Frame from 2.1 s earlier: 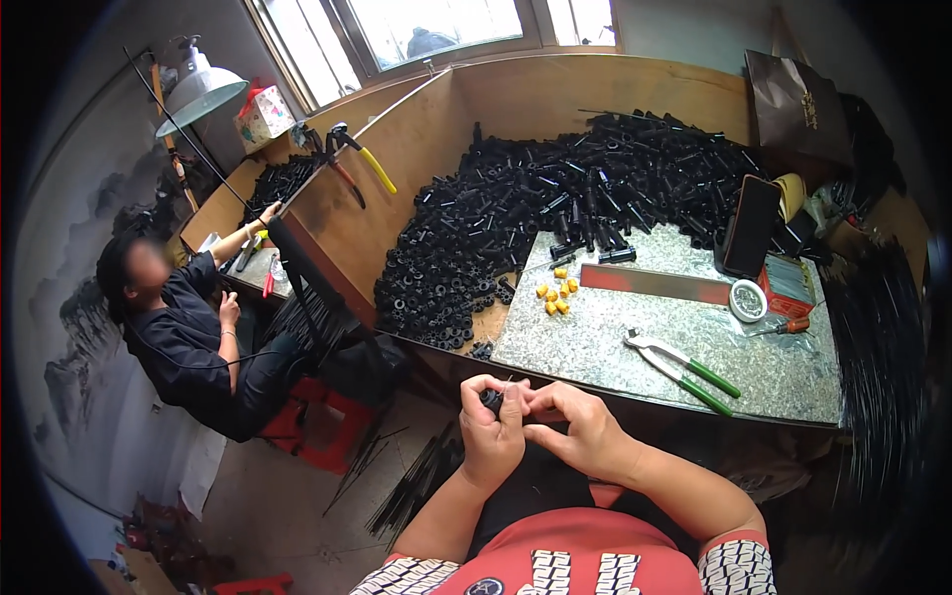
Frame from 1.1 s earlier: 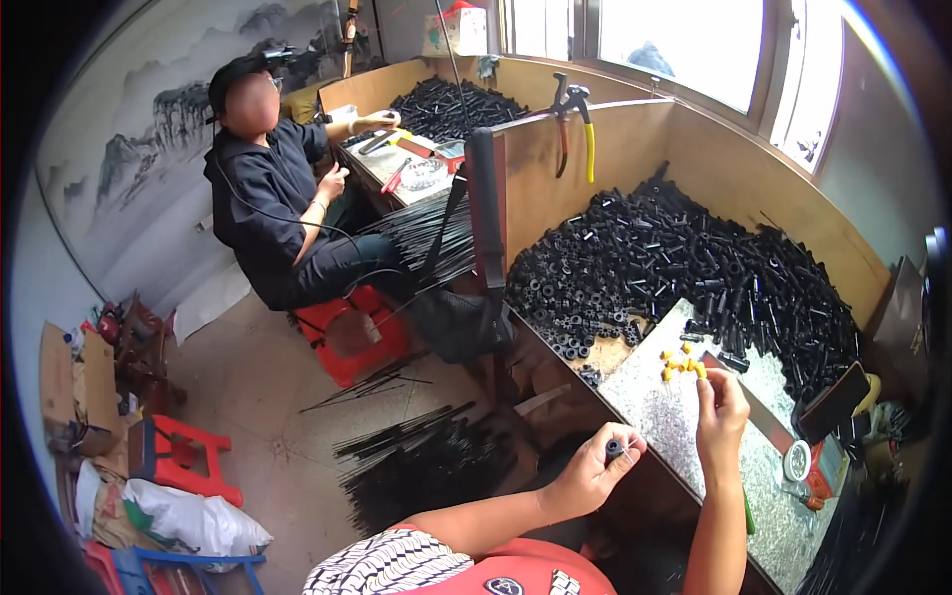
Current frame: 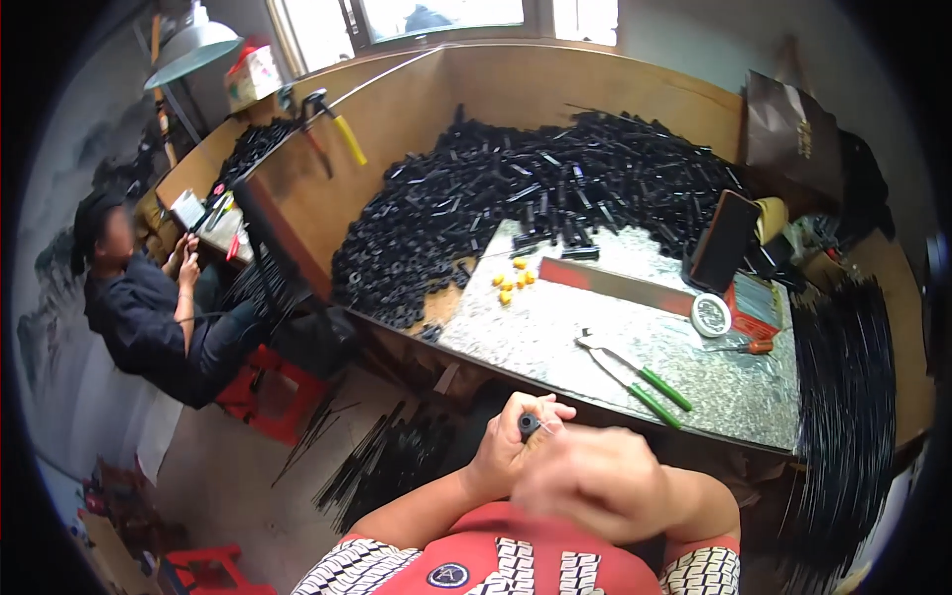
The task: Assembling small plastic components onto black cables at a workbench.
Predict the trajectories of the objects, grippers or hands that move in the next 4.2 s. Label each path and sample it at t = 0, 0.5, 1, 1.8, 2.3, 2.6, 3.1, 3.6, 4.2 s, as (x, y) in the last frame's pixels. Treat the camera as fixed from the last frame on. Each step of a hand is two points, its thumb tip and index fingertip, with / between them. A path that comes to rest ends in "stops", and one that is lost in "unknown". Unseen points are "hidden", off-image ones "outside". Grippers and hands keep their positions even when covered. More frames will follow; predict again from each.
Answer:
black rib assembly with plastic hub: (528, 425) (545, 417) (478, 402) (534, 439) (525, 459) (514, 438) (535, 447) (531, 443) (518, 434)
green-handled pincers: (632, 375) (616, 368) (622, 366) (619, 447) (586, 513) (579, 471) (596, 470) (591, 470) (606, 435)
left hand: (564, 426)/(550, 420) (568, 415)/(555, 413) (527, 428)/(494, 383) (586, 464)/(559, 421) (539, 513)/(555, 456) (537, 491)/(549, 438) (561, 499)/(567, 440) (555, 491)/(564, 435) (555, 465)/(552, 410)
right hand: (543, 502)/(540, 491) (634, 411)/(651, 401) (633, 419)/(657, 408) (666, 447)/(680, 440) (606, 559)/(598, 542) (609, 516)/(615, 494) (638, 498)/(622, 452) (633, 501)/(610, 469) (621, 454)/(633, 439)

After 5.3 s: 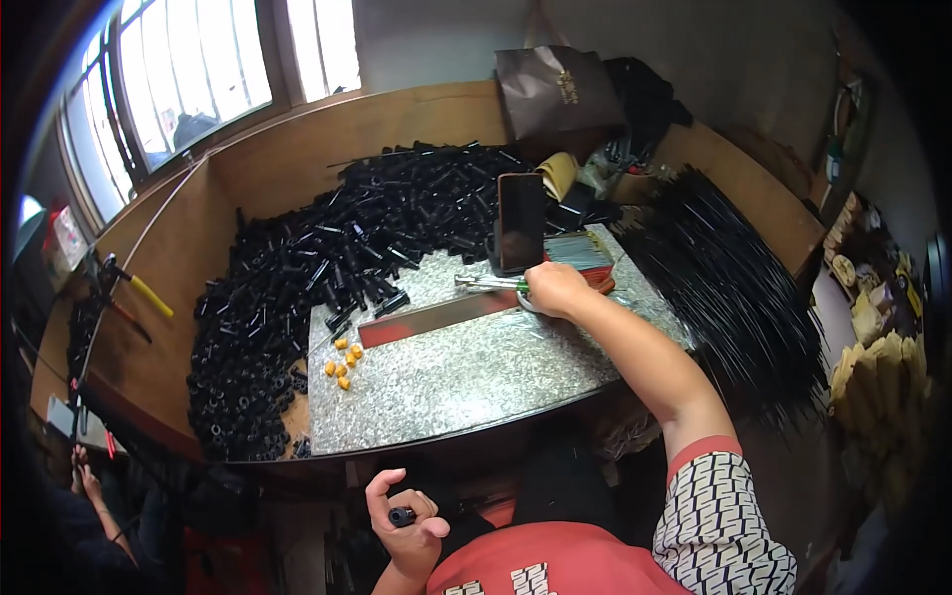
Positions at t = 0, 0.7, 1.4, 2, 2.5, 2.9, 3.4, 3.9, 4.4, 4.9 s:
black rib assembly with plastic hub: (402, 516) (400, 513) (438, 497) (440, 509) (437, 504) (432, 502) (429, 505) (423, 508) (373, 510) (395, 507)
green-handled pincers: (503, 284) (497, 276) (473, 475) (492, 417) (479, 421) (475, 458) (468, 454) (469, 467) (462, 481) (471, 493)
left hand: (446, 529)/(400, 473) (443, 520)/(394, 467) (501, 506)/(433, 451) (501, 513)/(449, 465) (496, 509)/(438, 464) (479, 515)/(428, 458) (472, 516)/(423, 459) (466, 525)/(416, 460) (420, 528)/(373, 462) (456, 520)/(403, 465)
right hand: (537, 292)/(540, 291) (529, 293)/(530, 289) (466, 502)/(447, 484) (464, 470)/(465, 466) (458, 471)/(458, 466) (453, 497)/(450, 488) (451, 498)/(442, 483) (442, 506)/(437, 491) (502, 502)/(467, 462) (527, 479)/(473, 457)

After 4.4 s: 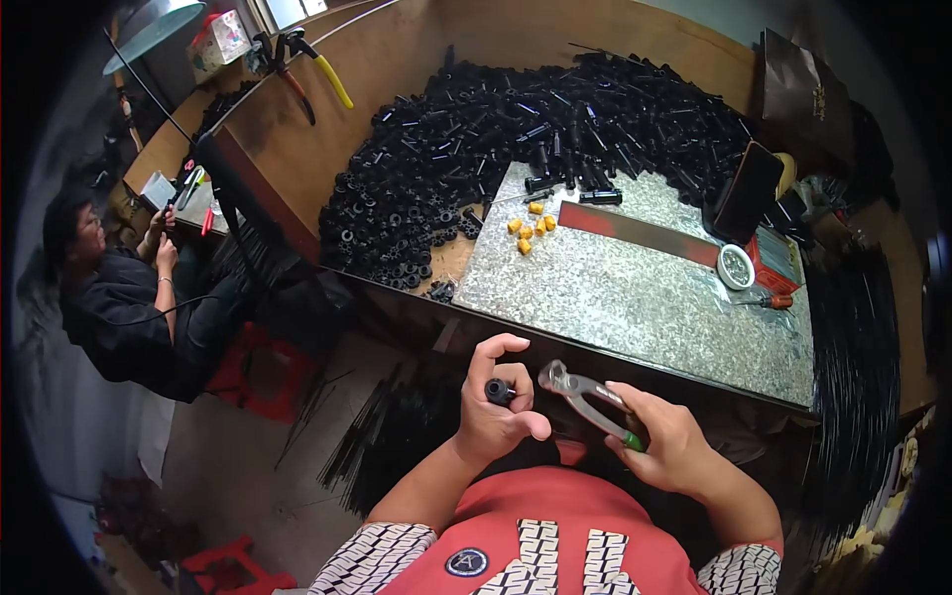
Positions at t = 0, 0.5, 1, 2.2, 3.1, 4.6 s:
black rib assembly with plastic hub: (498, 391) (521, 399) (536, 405) (527, 408) (362, 356) hidden
green-handled pincers: (595, 405) (596, 422) (613, 424) (597, 438) (694, 316) (685, 323)
left hand: (544, 435)/(521, 340) (580, 443)/(551, 358) (595, 444)/(565, 364) (584, 427)/(566, 368) (342, 369)/(365, 349) (448, 380)/(437, 358)
right hand: (615, 446)/(615, 389) (649, 436)/(628, 386) (666, 441)/(640, 386) (649, 456)/(629, 407) (712, 349)/(723, 308) (825, 382)/(830, 388)

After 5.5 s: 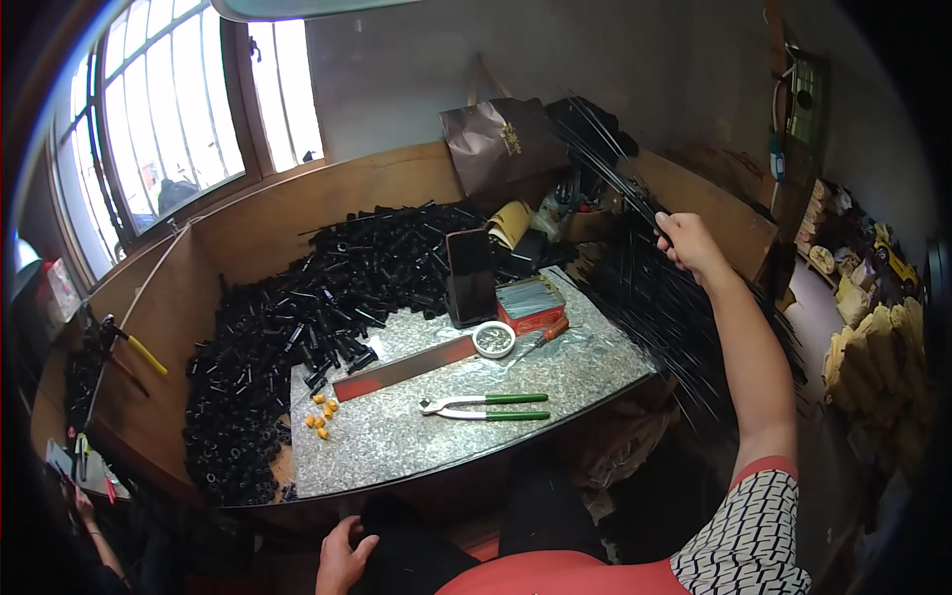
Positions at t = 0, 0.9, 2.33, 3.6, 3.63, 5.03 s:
green-handled pincers: (483, 408) (483, 408) (464, 405) (509, 383) stops
bundle of thin black ribs: (652, 216) (460, 286) (336, 396) (400, 387) (408, 387) (406, 426)
left hand: (377, 540)/(359, 520) (383, 496)/(367, 466) (344, 401)/(344, 390) (405, 420)/(402, 398) (413, 420)/(409, 395) (443, 490)/(445, 434)
right hand: (660, 217)/(661, 238) (539, 307)/(552, 317) (492, 423)/(490, 396) (541, 338)/(551, 339) (517, 359)/(527, 357) (467, 500)/(464, 497)

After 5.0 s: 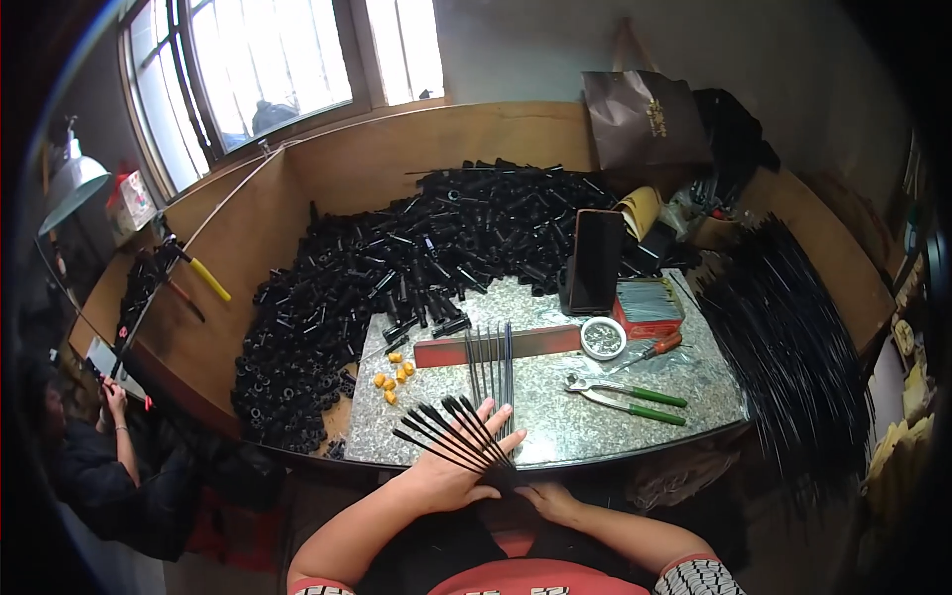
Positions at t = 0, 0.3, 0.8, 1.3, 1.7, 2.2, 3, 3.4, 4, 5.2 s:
bundle of thin black ribs: (486, 416) (495, 410) (493, 410) (484, 409) (472, 417) (449, 423) (449, 423) (449, 423) (449, 423) (497, 406)
left hand: (501, 488)/(524, 432) (520, 488)/(515, 420) (530, 483)/(522, 421) (532, 479)/(520, 413) (528, 494)/(510, 418) (405, 406)/(373, 371) outside/(399, 586) outside outside (520, 483)/(515, 419)
right hand: (518, 492)/(515, 486) (526, 485)/(527, 469) (575, 499)/(563, 480) (667, 302)/(666, 291) (669, 309)/(669, 303) (677, 302)/(674, 304) (676, 302)/(676, 303) (675, 304)/(674, 301) (673, 303)/(669, 301) (666, 292)/(661, 288)

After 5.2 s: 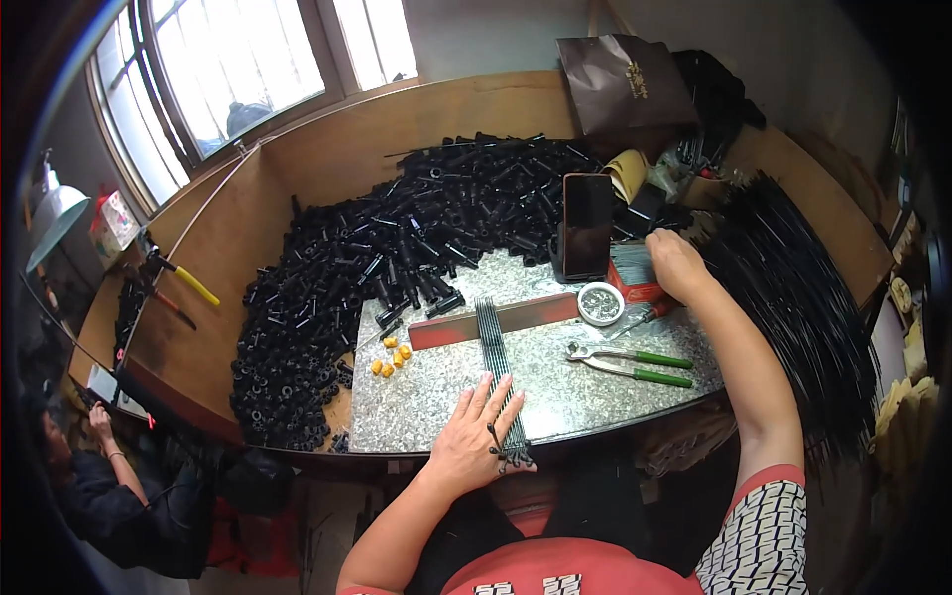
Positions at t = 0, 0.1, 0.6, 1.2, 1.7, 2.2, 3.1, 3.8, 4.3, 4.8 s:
right hand: (661, 255)/(656, 250) (623, 267)/(614, 259) (534, 302)/(527, 299) (535, 301)/(527, 298) (534, 301)/(526, 298) (531, 302)/(527, 300) (533, 301)/(527, 301) (526, 301)/(521, 299) (520, 301)/(510, 296) (662, 264)/(659, 265)

